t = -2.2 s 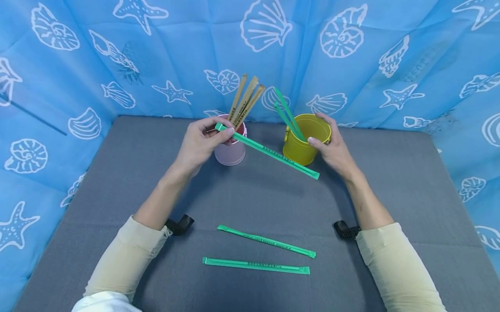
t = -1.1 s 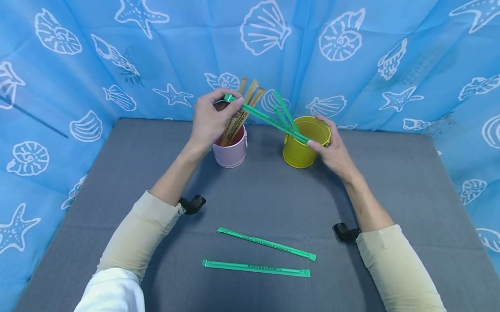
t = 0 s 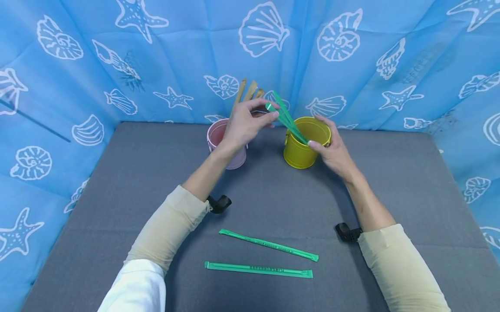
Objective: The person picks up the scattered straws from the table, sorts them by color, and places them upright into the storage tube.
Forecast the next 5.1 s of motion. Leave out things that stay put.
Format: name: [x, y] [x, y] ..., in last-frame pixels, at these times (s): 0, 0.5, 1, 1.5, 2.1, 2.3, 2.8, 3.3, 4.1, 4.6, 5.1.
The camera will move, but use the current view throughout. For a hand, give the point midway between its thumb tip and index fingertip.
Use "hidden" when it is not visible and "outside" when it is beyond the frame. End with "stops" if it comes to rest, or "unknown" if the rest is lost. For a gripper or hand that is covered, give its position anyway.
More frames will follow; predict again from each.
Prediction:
green wrapped straw: [270, 244] [270, 244] [270, 244] [270, 244] [270, 244] [270, 244] [270, 244] [270, 244] [269, 244] [269, 237] [269, 212]
left hand: [283, 111] [286, 116] [267, 110] [256, 135] [246, 171] [247, 183] [246, 202] [246, 223] [243, 235] [246, 229] [240, 204]

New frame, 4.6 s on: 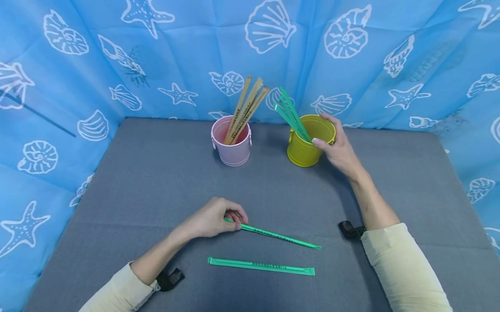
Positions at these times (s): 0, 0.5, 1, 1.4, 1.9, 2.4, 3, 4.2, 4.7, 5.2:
green wrapped straw: [273, 235] [273, 210] [266, 196] [268, 177] [275, 150] [272, 126] [277, 117] [292, 126] stops
left hand: [249, 226] [244, 202] [241, 182] [244, 161] [249, 133] [251, 113] [260, 105] [287, 115] [287, 120] [281, 133]

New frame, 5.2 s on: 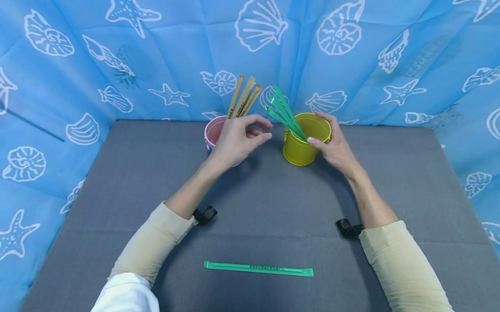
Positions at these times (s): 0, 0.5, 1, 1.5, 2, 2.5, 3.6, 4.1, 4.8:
green wrapped straw: [259, 269] [259, 269] [259, 269] [259, 269] [259, 269] [259, 269] [264, 261] [271, 240] [269, 223]
left hand: [275, 133] [268, 157] [253, 179] [245, 206] [237, 231] [231, 262] [231, 255] [236, 243] [237, 219]

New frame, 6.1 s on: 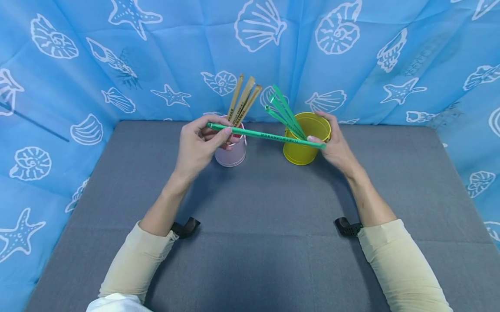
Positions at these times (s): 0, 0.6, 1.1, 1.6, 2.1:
green wrapped straw: [266, 136] [268, 119] [273, 122] [282, 125] [289, 123]
left hand: [236, 128] [247, 109] [263, 115] [279, 116] [286, 117]

